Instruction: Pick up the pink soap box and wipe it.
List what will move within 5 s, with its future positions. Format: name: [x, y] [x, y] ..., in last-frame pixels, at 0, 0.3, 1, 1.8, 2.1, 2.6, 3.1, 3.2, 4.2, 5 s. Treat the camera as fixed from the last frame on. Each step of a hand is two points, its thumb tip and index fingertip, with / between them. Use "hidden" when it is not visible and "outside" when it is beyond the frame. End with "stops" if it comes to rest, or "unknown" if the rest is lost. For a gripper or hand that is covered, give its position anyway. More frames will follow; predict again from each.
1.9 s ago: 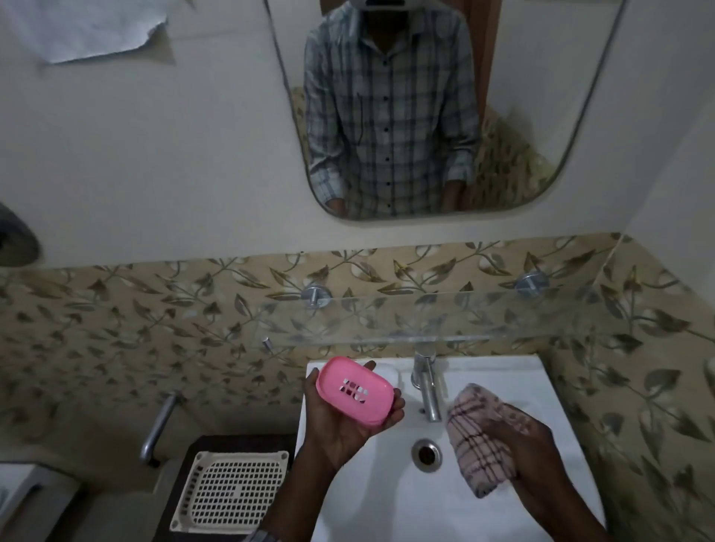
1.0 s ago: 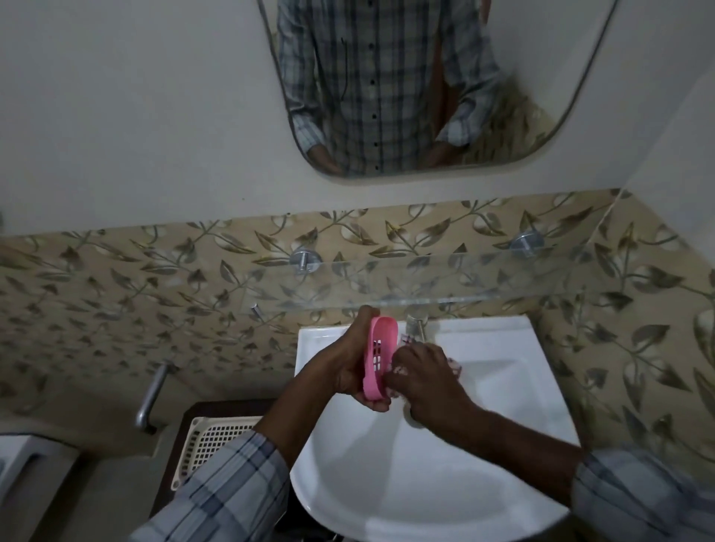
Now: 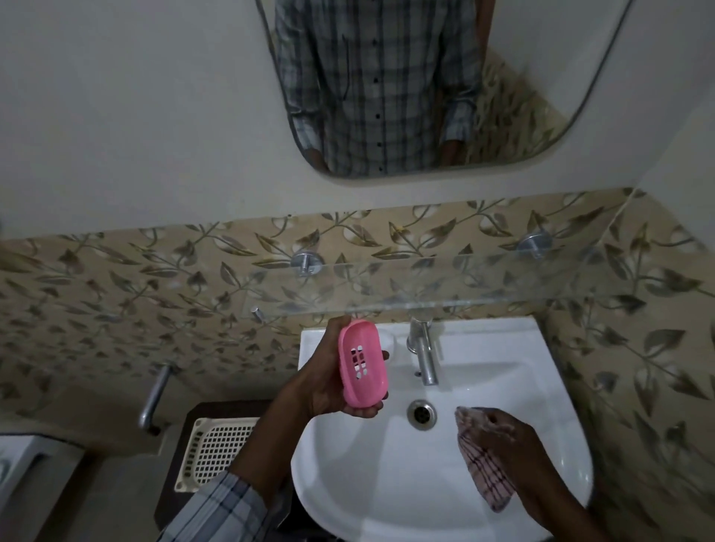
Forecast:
pink soap box with drain holes: [362, 363] [376, 371] [359, 372] [382, 403] [387, 401] [392, 385] [392, 368] [389, 383] [399, 387] [391, 372]
pink checkered towel: [484, 456] [419, 386] [456, 389] [409, 387] [402, 370] [398, 360] [422, 342] [396, 350] [405, 360] [411, 359]
left hand: [358, 320]/[392, 363] [380, 320]/[398, 379] [325, 346]/[376, 356] [386, 384]/[380, 376] [389, 380]/[386, 377] [395, 365]/[393, 369] [395, 362]/[395, 365] [388, 364]/[395, 370] [402, 377]/[407, 390] [391, 358]/[393, 380]
right hand: [466, 430]/[464, 415] [425, 393]/[406, 378] [454, 370]/[447, 355] [411, 398]/[401, 365] [400, 382]/[392, 357] [419, 364]/[403, 344] [422, 349]/[413, 330] [400, 354]/[386, 331] [404, 365]/[399, 348] [408, 345]/[398, 326]

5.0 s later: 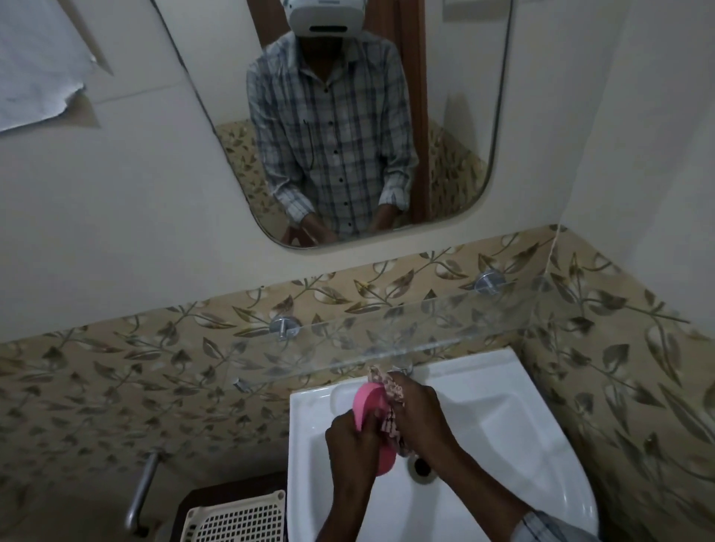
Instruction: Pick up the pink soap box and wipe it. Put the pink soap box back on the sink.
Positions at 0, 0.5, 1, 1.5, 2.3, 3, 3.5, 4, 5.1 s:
pink soap box with drain holes: [374, 425] [365, 422] [361, 427] [363, 429] [367, 431] [359, 436] [479, 375] [446, 382] [447, 384]
white soap box lid with floral label: [347, 394] [347, 394] [347, 394] [347, 394] [347, 394] [347, 394] [347, 394] [347, 394] [364, 401]
pink checkered towel: [391, 409] [401, 459] [417, 423] [371, 420] [392, 421] [432, 407] [480, 458] [495, 490] [470, 447]
left hand: [373, 411]/[377, 433] [362, 408]/[358, 424] [338, 407]/[369, 409] unknown
right hand: [386, 394]/[375, 376] [394, 438]/[393, 434] [422, 419]/[419, 386] [385, 429]/[364, 414] [410, 423]/[388, 410] [435, 403]/[427, 385] [483, 457]/[473, 445] [493, 490]/[488, 473] [474, 451]/[463, 433]

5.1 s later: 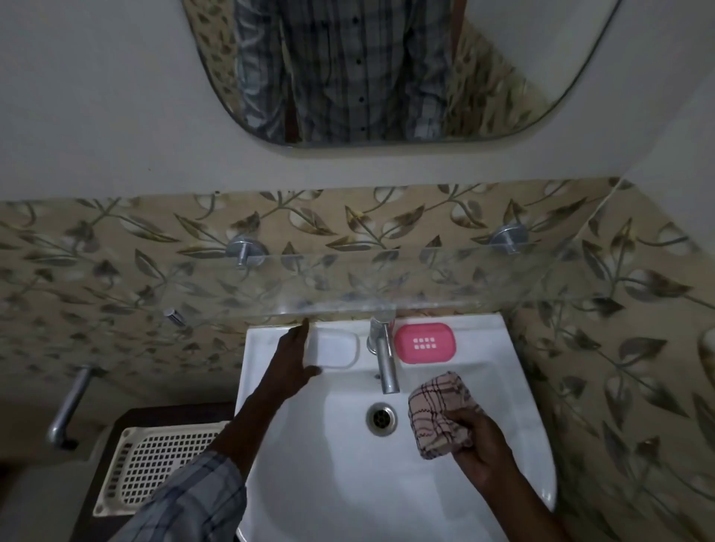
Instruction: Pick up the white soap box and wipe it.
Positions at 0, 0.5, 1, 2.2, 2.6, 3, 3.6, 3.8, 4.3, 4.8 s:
white soap box lid with floral label: [331, 349] [344, 388] [340, 386] [331, 404] [346, 404] [358, 400] [356, 368] [344, 398] [342, 432] [340, 428]
pink checkered towel: [441, 415] [439, 415] [441, 416] [363, 397] [368, 451] [394, 407] [386, 407] [388, 385] [349, 420] [362, 424]
left hand: [322, 370]/[302, 321] [339, 421]/[342, 361] [332, 425]/[396, 396] [341, 351]/[360, 375] [333, 352]/[359, 372] [362, 395]/[347, 336] [347, 365]/[382, 364] [329, 374]/[363, 371] [347, 378]/[382, 386] [338, 376]/[372, 398]
right hand: [445, 421]/[436, 399] [448, 423]/[442, 401] [446, 426]/[441, 406] [375, 402]/[358, 393] [359, 427]/[346, 427] [361, 398]/[367, 367] [369, 387]/[368, 368] [393, 382]/[377, 368] [343, 442]/[344, 374] [393, 408]/[359, 403]

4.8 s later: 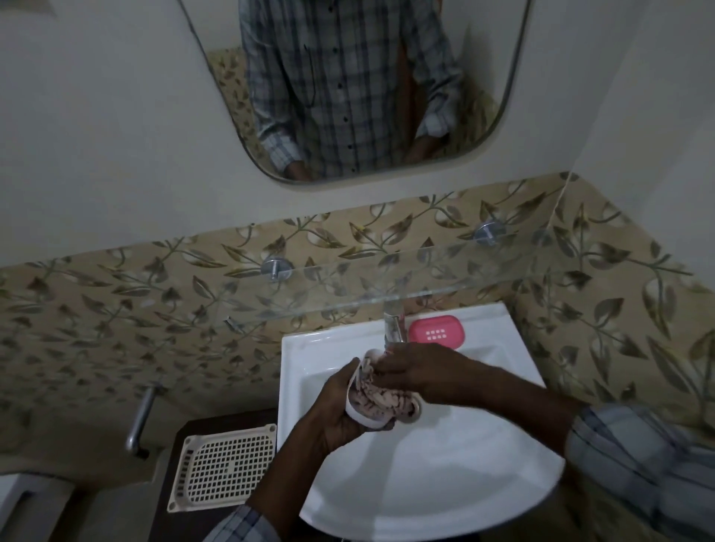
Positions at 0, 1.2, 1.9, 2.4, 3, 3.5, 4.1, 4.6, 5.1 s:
white soap box lid with floral label: [364, 400] [363, 382] [363, 383] [367, 374] [374, 373] [354, 348] [362, 378] [333, 375] [333, 381]
pink checkered towel: [380, 391] [394, 358] [373, 363] [399, 382] [384, 333] [395, 351] [371, 349] [380, 383] [426, 400]
left hand: [359, 359]/[388, 375] [364, 368]/[347, 335] [359, 373]/[370, 383] [355, 350]/[364, 349] [355, 344]/[363, 352] [333, 342]/[346, 347] [352, 341]/[382, 336] [305, 354]/[325, 353] [328, 373]/[337, 361]
right hand: [403, 376]/[376, 375] [392, 343]/[382, 339] [382, 373]/[367, 344] [385, 384]/[385, 374] [387, 349]/[390, 328] [388, 363]/[389, 358] [354, 355]/[375, 319] [381, 337]/[363, 362] [424, 399]/[414, 384]

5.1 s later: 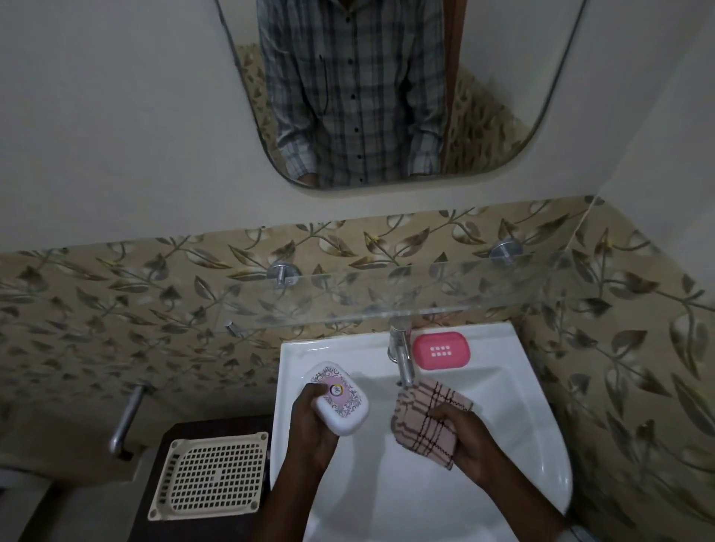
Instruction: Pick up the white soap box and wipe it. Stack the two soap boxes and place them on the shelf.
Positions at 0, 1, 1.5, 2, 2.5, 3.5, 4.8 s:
pink soap box with drain holes: [441, 351] [441, 351] [441, 351] [441, 351] [442, 354] [401, 370] [415, 372]
white soap box lid with floral label: [336, 397] [328, 395] [391, 375] [382, 395] [371, 392] [382, 370] [401, 378]
pink checkered towel: [429, 420] [347, 352] stops
left hand: [332, 388]/[341, 376] [315, 385]/[328, 372] [389, 382]/[375, 372] [376, 389]/[377, 378] [358, 388]/[358, 373] [375, 344]/[386, 351] [387, 356]/[395, 346]
right hand: [430, 421]/[419, 404] [354, 369]/[352, 385] [383, 394]/[406, 345] [458, 359]/[463, 350] [452, 360]/[464, 350] [412, 366]/[398, 352] [428, 351]/[404, 364]

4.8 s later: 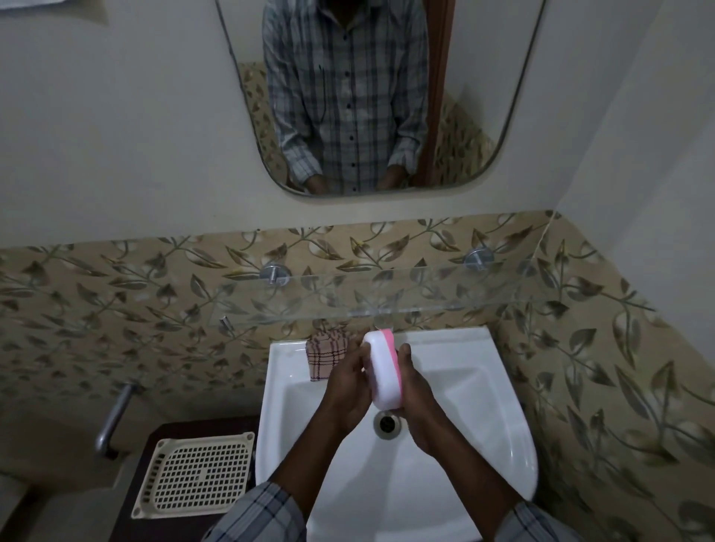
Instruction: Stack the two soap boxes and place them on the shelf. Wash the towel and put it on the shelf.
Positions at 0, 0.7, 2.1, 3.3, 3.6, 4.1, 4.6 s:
pink soap box with drain holes: [393, 364] [386, 335] [388, 295] stops
white soap box lid with floral label: [381, 370] [385, 312] [386, 274] stops
pink checkered towel: [328, 353] [328, 353] [332, 350] [379, 383] [372, 390] [384, 416] [367, 419]
left hand: [368, 349]/[376, 341] [355, 315]/[357, 309] [320, 396]/[329, 399] [365, 373]/[378, 393] [308, 392]/[322, 386] [340, 433]/[352, 411] [324, 413]/[334, 409]
right hand: [405, 344]/[384, 357] [413, 317]/[412, 311] [340, 371]/[344, 354] [404, 353]/[366, 369] [399, 401]/[390, 384] [419, 410]/[405, 385] [400, 417]/[385, 396]

